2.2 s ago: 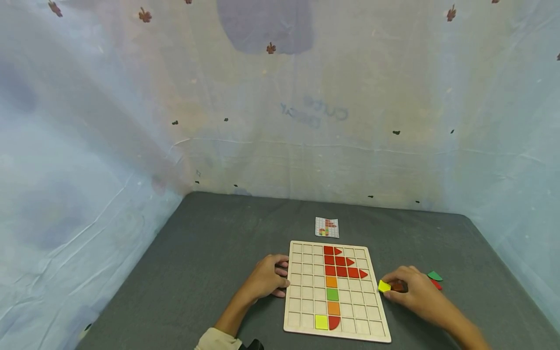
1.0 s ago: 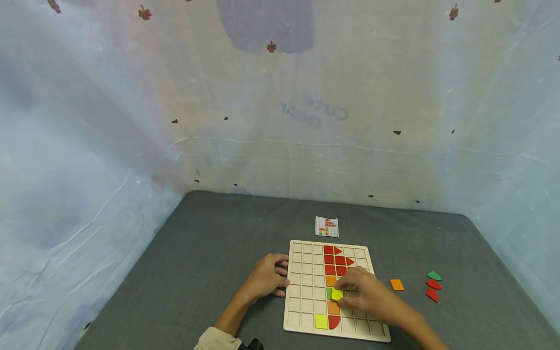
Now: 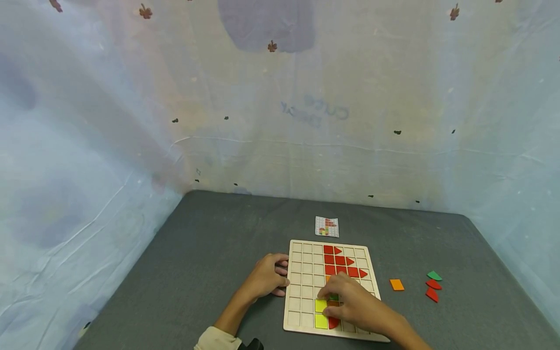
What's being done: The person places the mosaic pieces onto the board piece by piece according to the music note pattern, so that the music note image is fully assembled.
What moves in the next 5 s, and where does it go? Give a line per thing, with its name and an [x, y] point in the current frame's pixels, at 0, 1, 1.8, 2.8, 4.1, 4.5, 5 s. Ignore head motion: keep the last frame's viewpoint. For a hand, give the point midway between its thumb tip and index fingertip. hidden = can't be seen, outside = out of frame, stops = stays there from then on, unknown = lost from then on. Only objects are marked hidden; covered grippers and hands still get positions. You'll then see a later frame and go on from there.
orange square tile: [397, 285] [397, 285] hidden [397, 285] [385, 279] [374, 280] [356, 282]
right hand: [316, 309] [331, 296] [367, 272] [391, 284] [382, 282] [370, 283] [353, 285]

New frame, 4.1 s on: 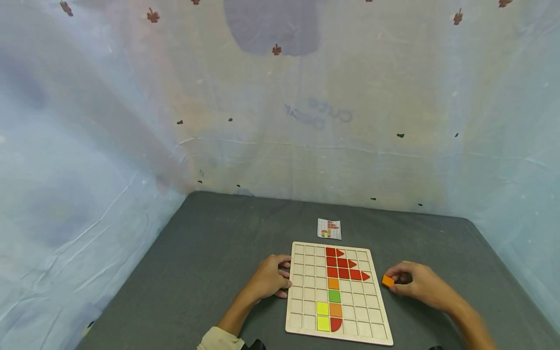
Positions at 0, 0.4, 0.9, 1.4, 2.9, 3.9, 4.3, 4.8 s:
orange square tile: [388, 282] [376, 282] [359, 284] [343, 286] [311, 302] [310, 306] stops
right hand: [384, 285] [372, 286] [355, 288] [338, 289] [307, 306] [304, 309] [307, 306] [331, 289]

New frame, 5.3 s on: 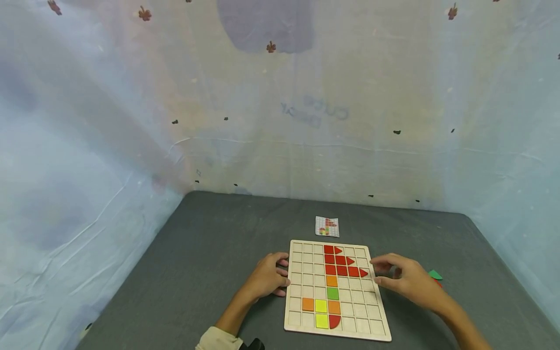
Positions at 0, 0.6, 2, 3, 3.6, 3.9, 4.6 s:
green quarter-circle tile: [435, 275] hidden [439, 278] [397, 275] [370, 280] [358, 285] [330, 298]
right hand: [369, 271] [415, 268] [436, 279] [393, 277] [365, 282] [353, 287] [324, 303]

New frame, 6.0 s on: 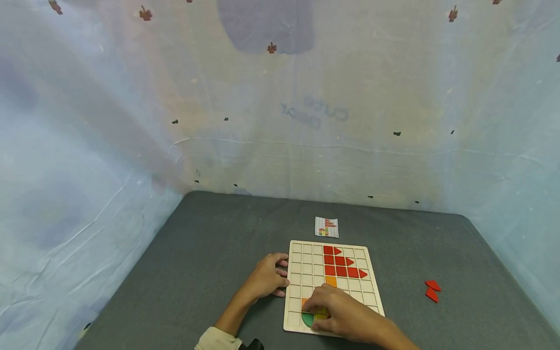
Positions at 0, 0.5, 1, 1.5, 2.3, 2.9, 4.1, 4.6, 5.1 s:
right hand: [302, 323] [301, 321] [321, 305] [347, 291] [382, 277] [410, 274] [429, 290] [426, 291] [426, 294]

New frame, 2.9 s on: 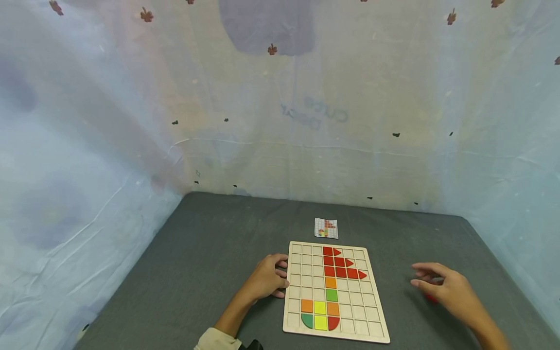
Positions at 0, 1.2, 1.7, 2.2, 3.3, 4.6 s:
red quarter-circle tile: [431, 297] [431, 294] [430, 294] [430, 294] [399, 283] [336, 285]
right hand: [409, 275] [428, 291] [425, 292] [425, 295] [395, 286] [332, 289]

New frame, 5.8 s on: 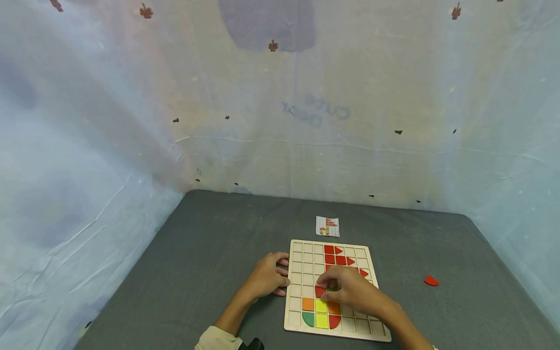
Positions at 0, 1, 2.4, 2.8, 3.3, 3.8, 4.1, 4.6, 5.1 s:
red quarter-circle tile: [431, 281] [431, 281] [431, 281] [431, 281] [431, 281] [431, 282] [429, 281] [424, 276] [403, 268]
right hand: [315, 294] [335, 282] [403, 268] [420, 277] [429, 281] [426, 280] [427, 283] [422, 278] [401, 272]

